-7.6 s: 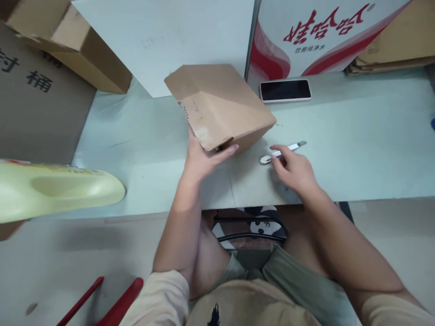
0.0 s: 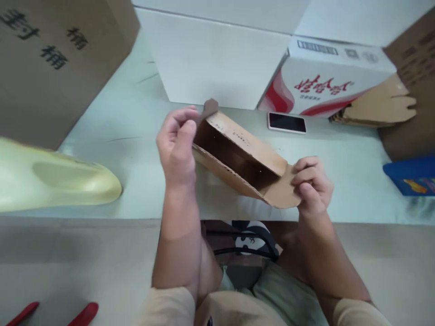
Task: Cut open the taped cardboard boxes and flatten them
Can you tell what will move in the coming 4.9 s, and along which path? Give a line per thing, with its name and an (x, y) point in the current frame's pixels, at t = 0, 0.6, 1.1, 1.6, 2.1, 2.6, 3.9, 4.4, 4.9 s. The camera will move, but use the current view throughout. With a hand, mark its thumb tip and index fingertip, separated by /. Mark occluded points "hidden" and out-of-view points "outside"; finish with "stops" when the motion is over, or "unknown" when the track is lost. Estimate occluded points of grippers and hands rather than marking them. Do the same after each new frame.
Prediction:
small brown cardboard box: (238, 159) (236, 156) (244, 155) (240, 156) (239, 158) (230, 157) (237, 160) (224, 154) (246, 130)
left hand: (195, 121)/(199, 119) (202, 127)/(198, 121) (217, 131)/(214, 120) (222, 138)/(229, 122) (227, 130)/(234, 124) (217, 132)/(223, 130) (225, 138)/(236, 128) (208, 128)/(212, 122) (212, 124)/(216, 131)
right hand: (298, 183)/(291, 186) (302, 178)/(290, 156) (281, 177)/(305, 155) (287, 182)/(282, 169) (274, 184)/(288, 160) (270, 182)/(275, 159) (290, 181)/(273, 158) (287, 173)/(270, 157) (285, 190)/(296, 153)

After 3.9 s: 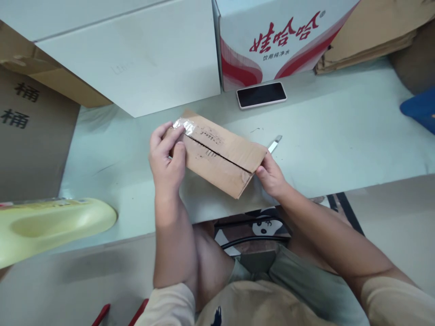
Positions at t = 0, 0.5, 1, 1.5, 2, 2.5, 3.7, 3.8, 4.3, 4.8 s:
white utility knife: (272, 148) (272, 148) (272, 148) (272, 148) (272, 148) (264, 158) (254, 196) (255, 196) (253, 201) (251, 200)
small brown cardboard box: (219, 154) (206, 152) (220, 118) (225, 113) (229, 132) (209, 139) (220, 137) stops
left hand: (179, 143)/(186, 128) (158, 138)/(162, 130) (158, 134)/(175, 137) (188, 136)/(203, 153) (210, 160)/(208, 175) (200, 149)/(202, 138) (212, 142)/(216, 134) (212, 143)/(216, 133) (219, 147)/(217, 134) (227, 154)/(216, 135)
right hand: (257, 170)/(243, 146) (255, 160)/(242, 145) (256, 181)/(260, 135) (251, 180)/(242, 151) (251, 175)/(243, 155) (252, 158)/(249, 152) (240, 193)/(239, 197) (242, 194)/(238, 196) (238, 199)/(234, 198) (237, 197)/(235, 197)

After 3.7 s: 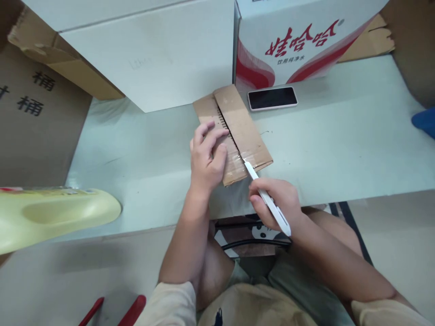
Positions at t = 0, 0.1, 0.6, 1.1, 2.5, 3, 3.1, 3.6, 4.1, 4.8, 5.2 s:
white utility knife: (266, 197) (267, 196) (265, 202) (263, 201) (265, 208) (276, 219) (277, 220) (318, 166) (277, 150) (268, 141) (268, 141)
small brown cardboard box: (232, 136) (233, 136) (233, 136) (233, 136) (234, 136) (234, 136) (234, 136) (234, 136) (231, 136) (231, 130) (228, 125)
left hand: (225, 141)/(228, 133) (224, 141)/(228, 132) (232, 146)/(229, 133) (238, 154)/(228, 134) (235, 155)/(230, 134) (235, 155)/(229, 134) (235, 155)/(229, 134) (235, 155)/(228, 134) (233, 151)/(227, 131) (247, 173)/(236, 135) (223, 154)/(231, 125)
right hand: (252, 193)/(250, 197) (253, 194)/(249, 196) (249, 199)/(245, 197) (248, 197)/(246, 196) (248, 203)/(249, 203) (258, 208)/(258, 212) (260, 208)/(261, 214) (290, 165)/(303, 162) (275, 166)/(275, 144) (273, 160)/(272, 150) (269, 162)/(268, 154)

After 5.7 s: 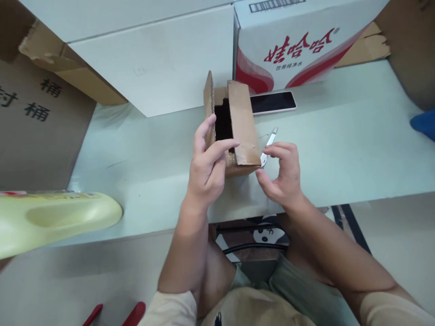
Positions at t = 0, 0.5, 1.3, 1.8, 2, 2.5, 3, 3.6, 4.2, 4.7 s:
small brown cardboard box: (232, 127) (238, 127) (251, 127) (252, 127) (246, 125) (240, 124) (239, 125) (237, 124) (230, 122) (221, 121)
left hand: (222, 153)/(238, 145) (230, 156)/(244, 141) (237, 157)/(251, 145) (238, 157)/(251, 146) (237, 157)/(251, 147) (225, 152)/(237, 142) (225, 151)/(236, 148) (217, 150)/(232, 148) (207, 153)/(218, 144) (197, 154)/(189, 138)
right hand: (258, 167)/(261, 153) (242, 162)/(249, 141) (277, 149)/(277, 114) (274, 148)/(278, 115) (261, 152)/(267, 120) (254, 160)/(260, 128) (255, 160)/(257, 130) (257, 159)/(255, 132) (257, 159)/(254, 137) (257, 156)/(254, 145)

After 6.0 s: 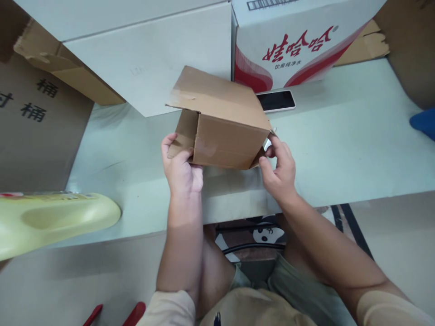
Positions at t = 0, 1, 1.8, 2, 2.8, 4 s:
small brown cardboard box: (221, 120) (236, 124) (235, 127) (237, 126) (239, 123) (239, 121)
left hand: (192, 153)/(173, 137) (203, 143)/(209, 140) (198, 138)/(202, 143) (201, 136)/(202, 148) (203, 133)/(194, 157) (206, 135)/(206, 142)
right hand: (262, 156)/(261, 134) (257, 157)/(257, 148) (255, 154)/(263, 147) (258, 153)/(266, 144) stops

